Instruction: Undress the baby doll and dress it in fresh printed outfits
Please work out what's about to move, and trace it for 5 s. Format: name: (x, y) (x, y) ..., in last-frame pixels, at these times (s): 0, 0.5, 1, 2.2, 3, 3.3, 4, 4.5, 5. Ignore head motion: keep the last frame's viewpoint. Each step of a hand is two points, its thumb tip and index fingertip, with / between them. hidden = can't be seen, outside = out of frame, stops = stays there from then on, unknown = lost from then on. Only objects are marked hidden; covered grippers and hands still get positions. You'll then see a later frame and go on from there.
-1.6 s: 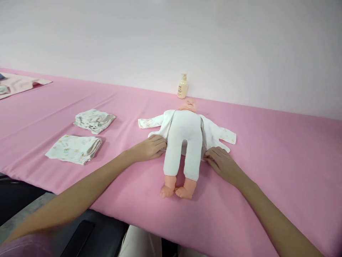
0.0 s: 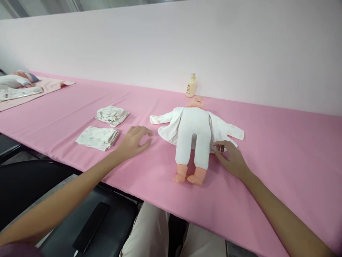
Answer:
printed baby pants: (98, 138) (101, 139) (166, 120) (209, 124) (197, 128) (197, 124) (204, 127) (210, 125) (204, 126)
left hand: (150, 139)/(150, 136) (115, 134)/(104, 138) unknown

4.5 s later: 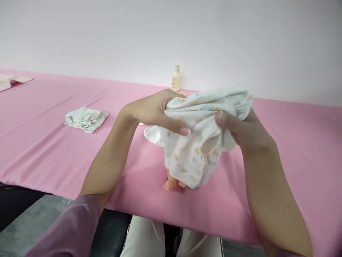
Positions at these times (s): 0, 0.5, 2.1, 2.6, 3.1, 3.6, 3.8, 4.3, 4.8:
baby doll: (172, 182) (172, 182) (172, 182) (172, 182) (172, 182) (172, 182) (172, 182) (172, 182) (182, 130)
printed baby pants: (199, 132) (192, 133) (214, 127) (201, 142) (180, 190) (183, 187) (182, 188) (184, 183) (187, 164)
left hand: (193, 129)/(186, 118) (195, 111)/(190, 109) (197, 107)/(193, 109) (187, 158)/(189, 137) (167, 181)/(162, 197) (165, 175)/(168, 176) (164, 177)/(166, 182) (164, 175)/(170, 172) (169, 147)/(169, 145)
right hand: (209, 115)/(198, 111) (199, 160)/(194, 143) (234, 130)/(222, 138) (199, 151)/(193, 143) (172, 186)/(175, 187) (178, 173)/(176, 170) (177, 174)/(178, 174) (180, 175)/(177, 151) (181, 155)/(182, 149)

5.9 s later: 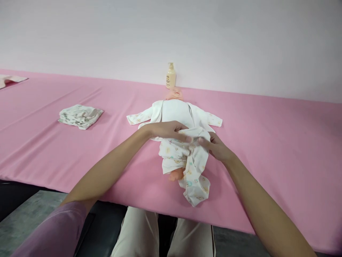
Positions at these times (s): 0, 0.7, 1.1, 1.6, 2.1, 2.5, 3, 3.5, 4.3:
printed baby pants: (188, 158) (188, 157) (187, 159) (187, 159) (187, 159) (189, 156) (190, 149) (193, 152) (190, 154)
left hand: (190, 143)/(184, 141) (187, 134)/(187, 133) (184, 139)/(182, 137) (187, 145)/(188, 144) (184, 148)/(186, 146) (187, 143)/(186, 140) (191, 137)/(190, 138) (187, 153)/(191, 148) (184, 155)/(187, 153)
right hand: (196, 139)/(198, 147) (194, 130)/(194, 126) (196, 138)/(194, 140) (201, 136)/(202, 139) (196, 144)/(191, 146) (196, 160)/(187, 152) (198, 143)/(193, 149) (196, 141)/(192, 146) (207, 171)/(190, 161)

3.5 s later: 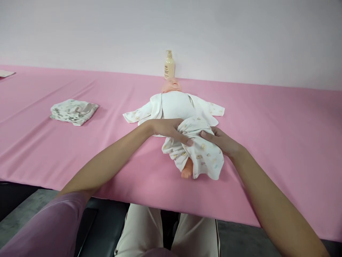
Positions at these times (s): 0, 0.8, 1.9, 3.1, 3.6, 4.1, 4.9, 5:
baby doll: (177, 109) (177, 109) (177, 109) (179, 124) (180, 122) stops
printed baby pants: (197, 146) (193, 149) (191, 139) (199, 167) (199, 165) (196, 159) (194, 150) (193, 148)
left hand: (190, 147)/(193, 143) (187, 150)/(190, 147) (188, 148)/(195, 141) (197, 172)/(187, 166) (199, 167)/(199, 159) (191, 163)/(197, 146) (189, 156)/(191, 142) (185, 152)/(188, 138)
right hand: (199, 134)/(195, 140) (212, 166)/(193, 156) (195, 137)/(192, 128) (204, 170)/(211, 177) (207, 170)/(212, 167) (208, 165)/(213, 148) (210, 153)/(203, 145) (207, 151)/(201, 143)

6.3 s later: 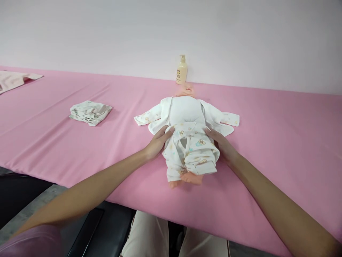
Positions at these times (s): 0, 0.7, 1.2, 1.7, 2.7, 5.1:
baby doll: (187, 119) (185, 118) (185, 114) (185, 107) (184, 106) (184, 112)
printed baby pants: (190, 148) (187, 147) (185, 144) (182, 136) (184, 134) (182, 137)
left hand: (176, 126)/(177, 130) (171, 121)/(166, 129) (172, 118)/(165, 127) (179, 102)/(175, 116) (171, 104)/(172, 113) unknown
right hand: (204, 127)/(196, 127) (207, 126)/(200, 129) (199, 128)/(202, 129) (194, 102)/(203, 120) (201, 111)/(198, 117) (198, 105)/(190, 113)

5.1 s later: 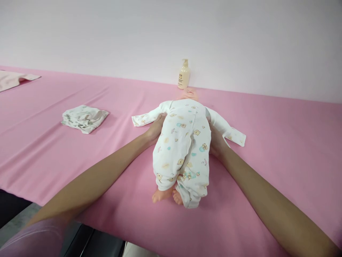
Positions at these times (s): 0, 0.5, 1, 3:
right hand: (201, 115)/(192, 121) (202, 116)/(199, 118) (205, 116)/(201, 122) (202, 137)/(197, 126)

